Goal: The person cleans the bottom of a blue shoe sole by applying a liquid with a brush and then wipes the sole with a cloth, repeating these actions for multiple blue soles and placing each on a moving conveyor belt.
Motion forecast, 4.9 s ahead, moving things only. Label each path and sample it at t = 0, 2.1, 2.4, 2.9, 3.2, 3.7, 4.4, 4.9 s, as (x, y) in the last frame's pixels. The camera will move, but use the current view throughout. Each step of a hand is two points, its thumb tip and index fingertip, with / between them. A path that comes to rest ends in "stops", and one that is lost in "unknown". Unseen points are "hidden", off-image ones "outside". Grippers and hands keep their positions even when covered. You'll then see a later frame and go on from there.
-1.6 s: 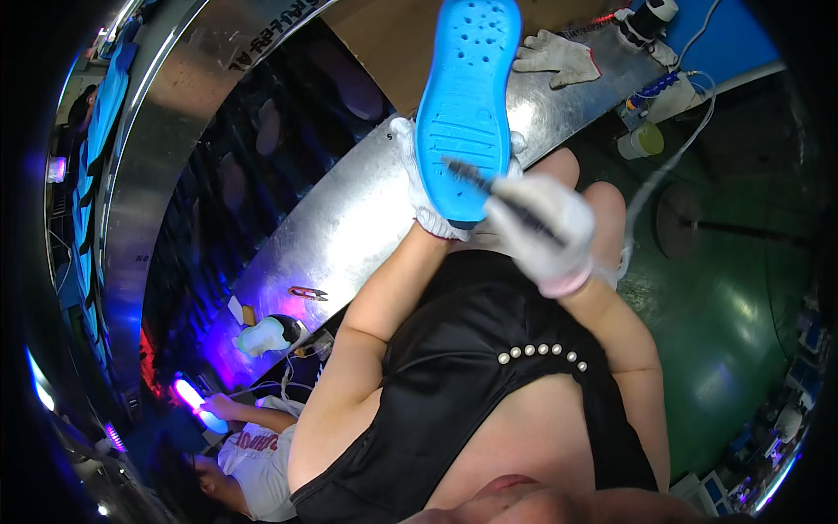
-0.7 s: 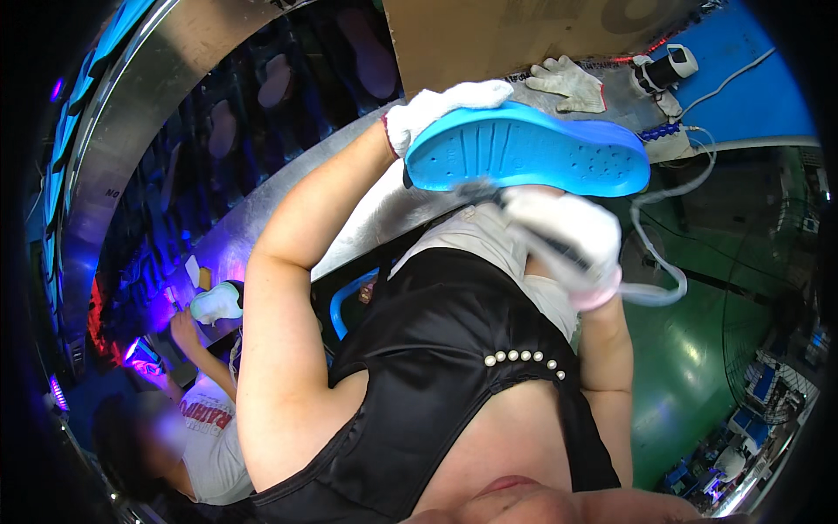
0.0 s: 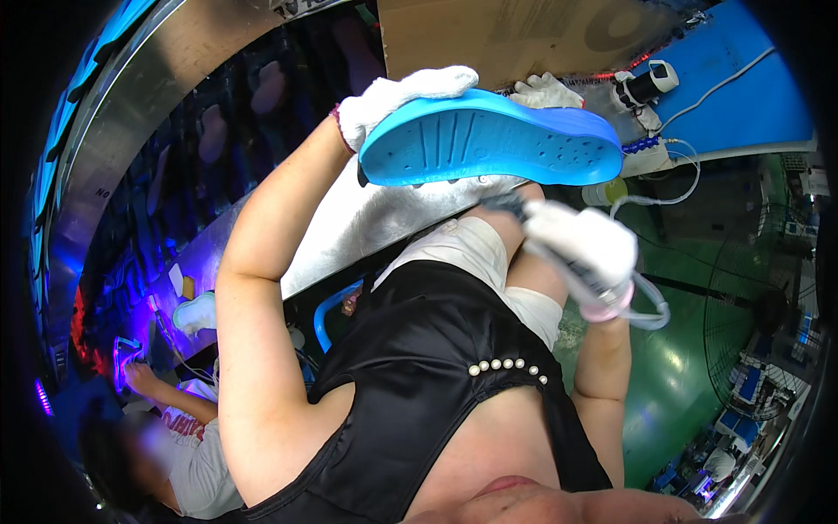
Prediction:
black brush with feed tube: (550, 242) (540, 182) (483, 171) (478, 212) (467, 232) (469, 247) (494, 253) (521, 249)
blue shoe sole: hidden (455, 174) (462, 164) (473, 143) (471, 131) (497, 146) (505, 171) (492, 150)
left hand: (454, 87)/(463, 89) (448, 243)/(438, 234) (423, 160)/(477, 169) (419, 144)/(496, 143) (425, 126)/(501, 136) (439, 95)/(504, 132) (465, 145)/(502, 127) (454, 148)/(486, 95)
right hand: (541, 242)/(536, 225) (538, 175)/(535, 175) (465, 164)/(473, 161) (472, 215)/(480, 200) (466, 247)/(476, 223) (474, 258)/(462, 243) (509, 261)/(485, 236) (525, 246)/(516, 231)

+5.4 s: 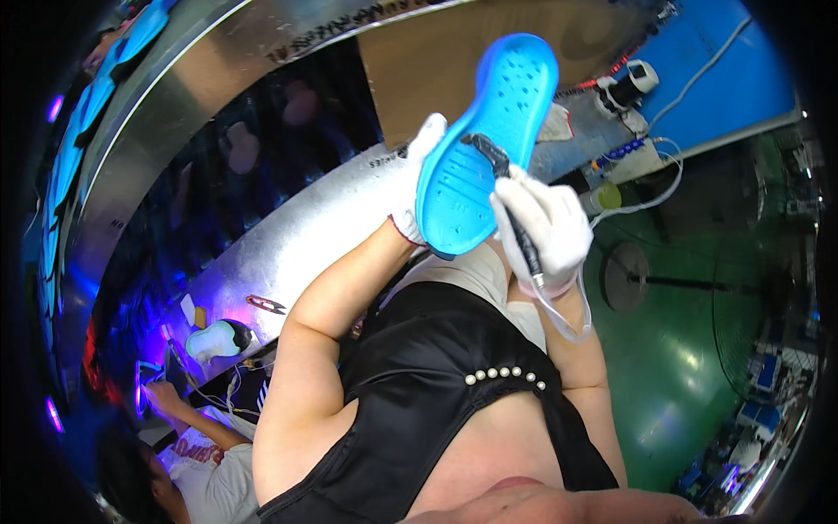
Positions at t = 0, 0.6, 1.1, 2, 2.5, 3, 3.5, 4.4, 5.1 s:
black brush with feed tube: (508, 203) (550, 202) (530, 208) (506, 181) (505, 234) (456, 255) (480, 216) (475, 270) (506, 248)
blue shoe sole: hidden (152, 16) (161, 16) (469, 193) (462, 185) (472, 165) (472, 169) (502, 188) (491, 189)
right hand: (505, 203)/(508, 187) (554, 216)/(565, 194) (527, 218)/(535, 199) (498, 178)/(506, 187) (488, 238)/(493, 228) (462, 256)/(461, 244) (485, 225)/(480, 210) (473, 276)/(466, 264) (503, 260)/(492, 242)

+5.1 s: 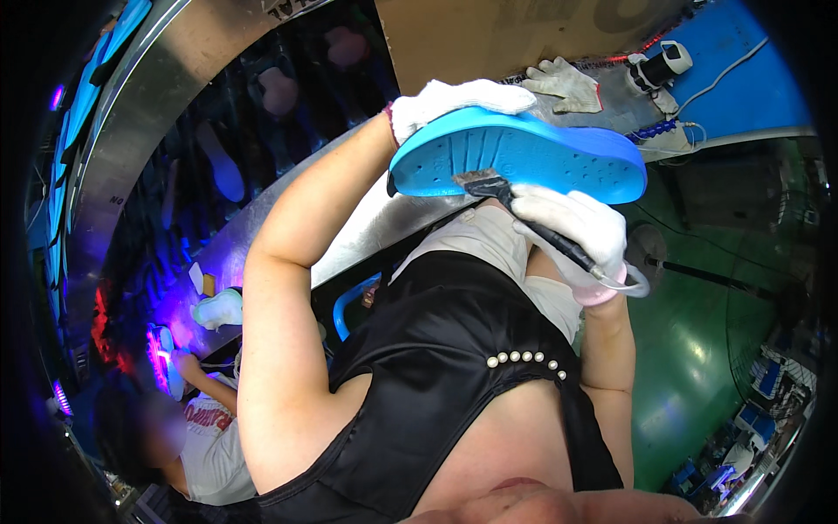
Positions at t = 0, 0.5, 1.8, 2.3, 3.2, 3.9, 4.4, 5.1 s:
black brush with feed tube: (532, 221) (552, 206) (574, 186) (597, 177) (504, 172) (492, 232) (498, 240) (517, 226)
blue shoe sole: (517, 157) (493, 131) hidden hidden hidden hidden hidden hidden
blue shoe sole: hidden hidden hidden (164, 13) (486, 149) (499, 120) (520, 134) (521, 152)
left hand: (485, 114)/(523, 108) (482, 75)/(494, 91) unknown
right hand: (528, 235)/(517, 214) (552, 219)/(546, 200) (569, 199)/(576, 174) (601, 180)/(593, 165) (492, 170)/(499, 166) (498, 228)/(495, 214) (504, 242)/(488, 231) (526, 233)/(518, 213)

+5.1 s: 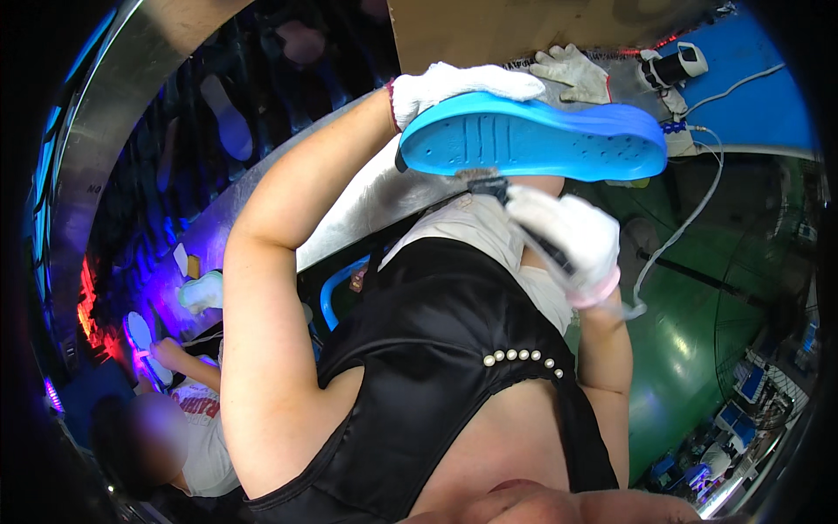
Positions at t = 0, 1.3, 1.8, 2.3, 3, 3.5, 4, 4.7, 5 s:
black brush with feed tube: (521, 220) (569, 196) (569, 188) (595, 175) (513, 196) (552, 157) (540, 211) (501, 245) (526, 250)
blue shoe sole: hidden hidden hidden (479, 145) (489, 129) (512, 128) (500, 111) (529, 164) (519, 154)
right hand: (531, 227)/(524, 206) (550, 215)/(572, 190) (568, 196)/(578, 177) (600, 177)/(600, 169) (502, 187)/(514, 179) (526, 172)/(540, 159) (509, 211)/(523, 191) (510, 250)/(499, 231) (529, 242)/(524, 222)

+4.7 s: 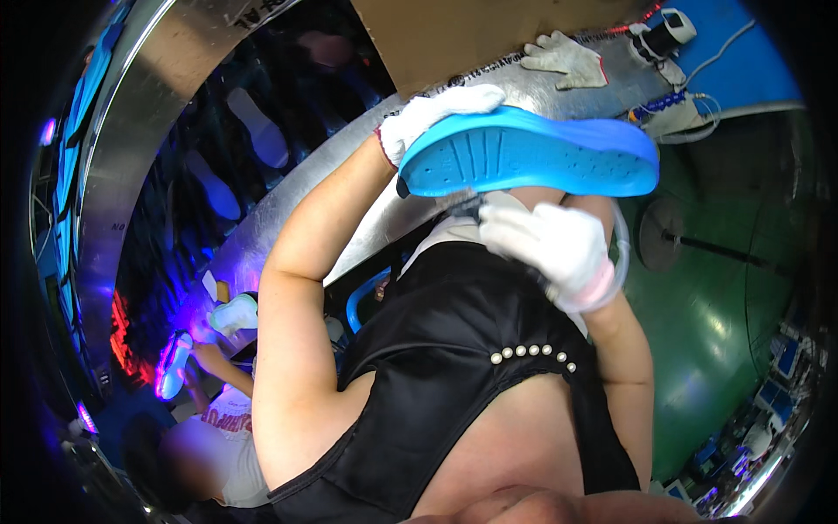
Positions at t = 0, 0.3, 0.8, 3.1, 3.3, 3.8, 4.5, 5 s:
black brush with feed tube: (504, 238) (527, 240) (561, 230) (605, 153) (575, 143) (517, 186) (547, 181) (498, 241)
blue shoe sole: (526, 156) (514, 147) (493, 121) hidden hidden hidden hidden hidden
blue shoe sole: hidden hidden hidden (361, 82) (469, 151) (477, 138) (484, 117) (516, 135)
left hand: (490, 88)/(517, 106) (473, 100)/(497, 80) (437, 61)/(460, 65) (442, 215)/(442, 207) (462, 213)/(453, 187) (434, 136)/(492, 134) (449, 121)/(509, 117) (462, 82)/(517, 114)
right hand: (515, 243)/(499, 224) (530, 231)/(521, 213) (558, 223)/(547, 205) (602, 156)/(608, 144) (578, 138)/(570, 137) (500, 183)/(514, 173) (519, 194)/(525, 177) (500, 239)/(493, 228)

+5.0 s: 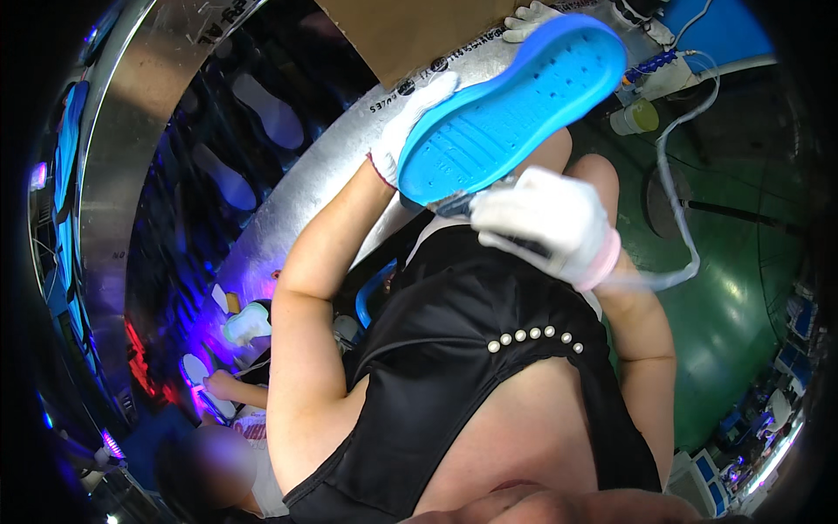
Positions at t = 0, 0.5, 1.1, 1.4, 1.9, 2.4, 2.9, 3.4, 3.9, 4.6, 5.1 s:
black brush with feed tube: (498, 225) (526, 203) (540, 201) (578, 185) (564, 171) (543, 149) (586, 126) (573, 133) (505, 138) (480, 188) (523, 169)
blue shoe sole: (508, 114) (511, 129) (484, 109) (481, 80) (377, 102) hidden hidden hidden hidden hidden hidden
blue shoe sole: hidden hidden hidden hidden hidden hidden (68, 119) (475, 138) (479, 107) (481, 93) (477, 85)
left hand: (445, 65)/(507, 92) (479, 72)/(510, 93) (426, 110)/(454, 59) (407, 32)/(495, 63) (293, 121)/(414, 89) unknown
right hand: (499, 223)/(491, 212) (520, 220)/(506, 197) (557, 200)/(539, 181) (545, 191)/(547, 164) (557, 195)/(576, 152) (539, 164)/(548, 136) (581, 132)/(584, 113) (587, 134)/(582, 129) (493, 142)/(497, 129) (486, 181)/(484, 167) (520, 191)/(513, 167)

